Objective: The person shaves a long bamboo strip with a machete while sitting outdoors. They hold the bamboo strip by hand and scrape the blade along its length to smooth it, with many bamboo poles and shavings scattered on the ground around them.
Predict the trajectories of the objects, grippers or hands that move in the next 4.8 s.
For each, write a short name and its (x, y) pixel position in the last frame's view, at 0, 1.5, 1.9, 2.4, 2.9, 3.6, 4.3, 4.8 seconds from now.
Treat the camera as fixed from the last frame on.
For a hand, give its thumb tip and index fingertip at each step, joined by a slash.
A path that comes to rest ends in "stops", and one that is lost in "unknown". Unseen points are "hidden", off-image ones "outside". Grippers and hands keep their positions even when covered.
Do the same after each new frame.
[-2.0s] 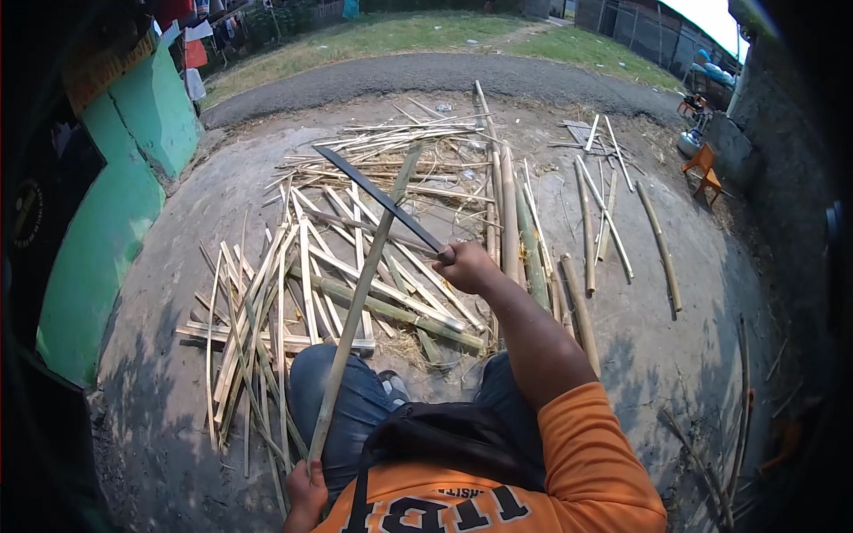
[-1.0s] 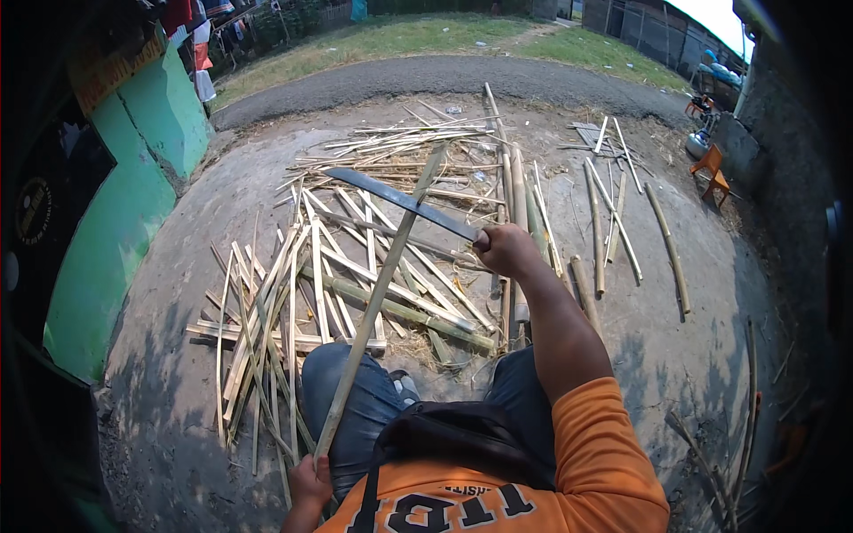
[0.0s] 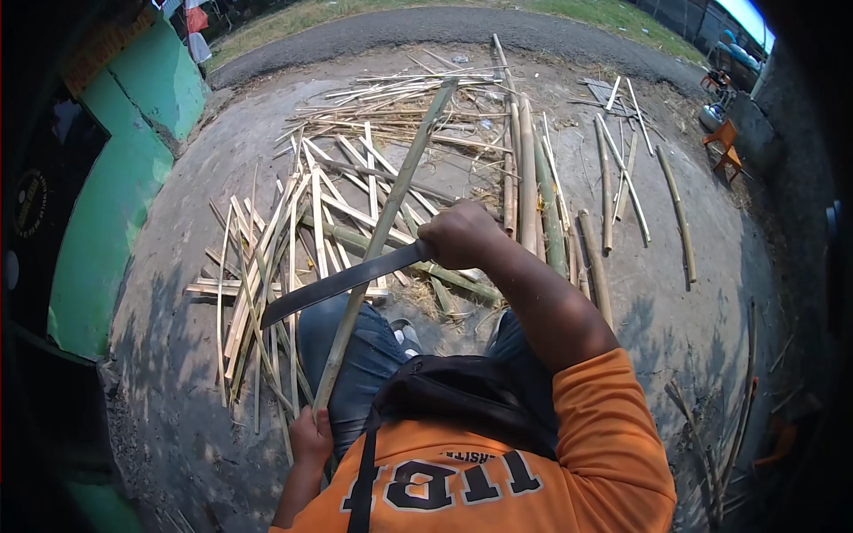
machete: (357, 274) (452, 144) (357, 274) (452, 115) (356, 232) (468, 114) (356, 262) (414, 145)
long green bamboo strip: (376, 243) (386, 244) (373, 237) (383, 242) (376, 231) (387, 234) (369, 228) (378, 223)
right hand: (439, 245)/(439, 244) (465, 206)/(478, 212) (441, 238)/(444, 237) (486, 183)/(492, 179) (439, 233)/(438, 230) (510, 172)/(520, 167) (432, 216)/(439, 214) (484, 181)/(491, 180)

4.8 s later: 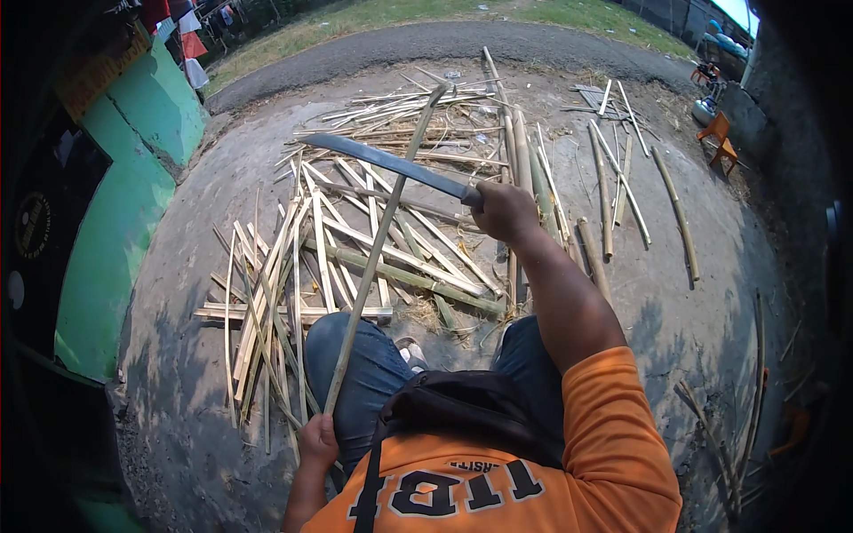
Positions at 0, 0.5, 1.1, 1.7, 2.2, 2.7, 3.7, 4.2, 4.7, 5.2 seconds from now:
machete: (407, 168) (501, 125) (497, 93) (453, 134) (479, 126) (506, 131) (435, 135) (452, 93) (378, 176) (389, 181)
long green bamboo strip: (377, 245) (389, 257) (378, 244) (376, 254) (392, 266) (392, 251) (380, 241) (381, 239) (373, 246) (380, 252)
right hand: (477, 199)/(484, 197) (525, 183)/(530, 183) (509, 169)/(513, 171) (504, 191)/(505, 191) (516, 178)/(517, 180) (516, 191)/(518, 192) (495, 192)/(498, 185) (495, 168)/(505, 170) (474, 180)/(486, 183) (481, 182)/(488, 183)

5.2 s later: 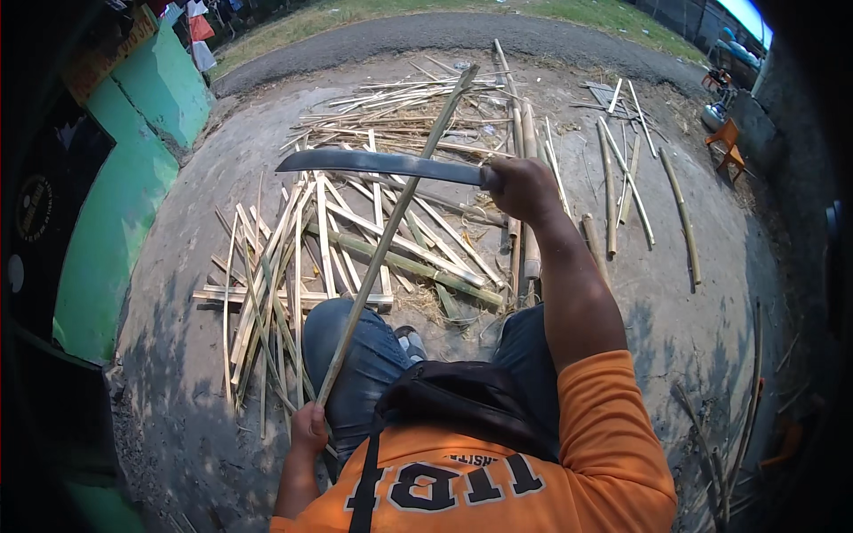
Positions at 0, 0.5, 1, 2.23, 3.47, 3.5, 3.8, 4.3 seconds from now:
machete: (400, 165) (412, 151) (459, 111) (441, 119) (505, 104) (505, 104) (514, 98) (522, 89)
long green bamboo strip: (386, 237) (385, 236) (390, 237) (387, 234) (394, 217) stops
right hand: (493, 172)/(501, 173) (493, 174)/(498, 175) (517, 162)/(522, 167) (504, 171)/(504, 171) (514, 175)/(527, 180) (512, 175)/(526, 180) (518, 171)/(525, 174) (533, 168)/(536, 168)

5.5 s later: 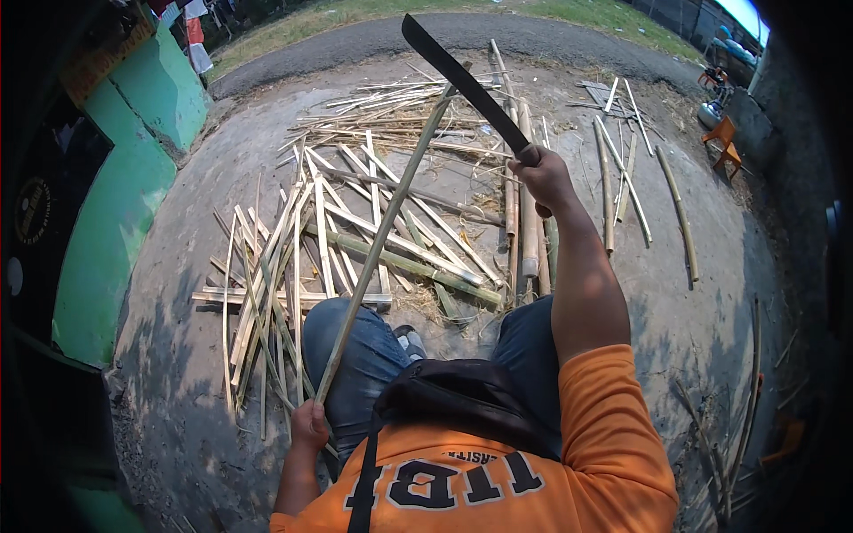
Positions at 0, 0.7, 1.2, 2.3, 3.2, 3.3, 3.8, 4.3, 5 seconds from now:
machete: (485, 104) (461, 128) (433, 138) (522, 90) (619, 127) (622, 132) (632, 130) (625, 88) (478, 123)
long green bamboo strip: (382, 232) (385, 235) (381, 233) (414, 252) (434, 256) (438, 258) (443, 258) (400, 224) (407, 233)
left hand: (322, 401)/(320, 413) (323, 399)/(320, 412) (321, 400)/(321, 413) (323, 402)/(309, 408) (322, 398)/(308, 403) (322, 398)/(306, 402) (321, 397)/(306, 400) (324, 399)/(319, 408) (324, 401)/(321, 411)
right hand: (511, 159)/(522, 161) (500, 179)/(510, 178) (483, 191)/(493, 187) (506, 139)/(514, 147) (578, 138)/(585, 153) (585, 139)/(589, 156) (587, 136)/(596, 152) (616, 125)/(609, 143) (551, 167)/(561, 173)

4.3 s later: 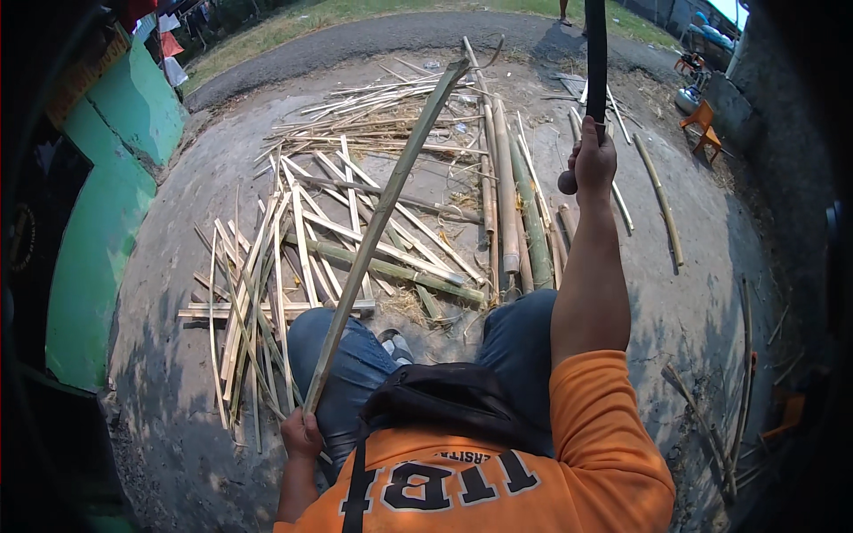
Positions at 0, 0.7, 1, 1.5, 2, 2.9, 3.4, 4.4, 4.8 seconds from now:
machete: (596, 77) (446, 123) (480, 102) (482, 132) (539, 137) (506, 157) (462, 119) (413, 151) (471, 106)
long green bamboo strip: (375, 229) (383, 238) (389, 234) (399, 238) (392, 239) (382, 239) (387, 241) (390, 246) (395, 247)
right hand: (588, 115)/(582, 134) (523, 163)/(534, 168) (530, 163)/(549, 170) (534, 201)/(556, 206) (564, 214)/(582, 221) (559, 215)/(576, 219) (529, 165)/(543, 166) (499, 167)/(507, 169) (535, 153)/(539, 157)

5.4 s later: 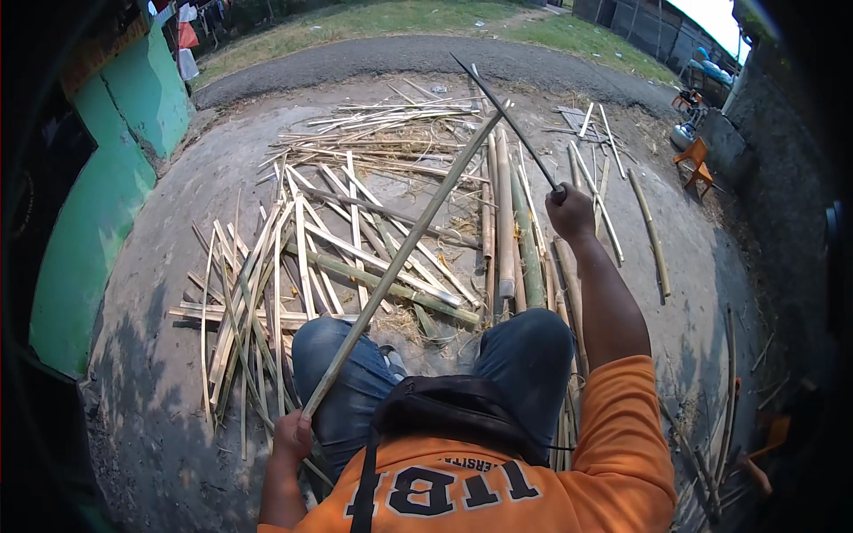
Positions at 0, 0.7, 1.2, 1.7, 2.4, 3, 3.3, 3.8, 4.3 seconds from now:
machete: (514, 125) (529, 140) (564, 114) (587, 73) (589, 64) (597, 73) (591, 98) (511, 134) (458, 130)
long green bamboo strip: (399, 263) (400, 255) (400, 254) (401, 256) (412, 259) (414, 264) (410, 262) (387, 250) (386, 251)
right hand: (554, 189)/(558, 193) (553, 206)/(558, 209) (545, 181)/(551, 192) (537, 109)/(543, 109) (534, 95)/(549, 100) (538, 105)/(552, 111) (538, 124)/(552, 129) (478, 190)/(487, 195) (509, 200)/(522, 202)

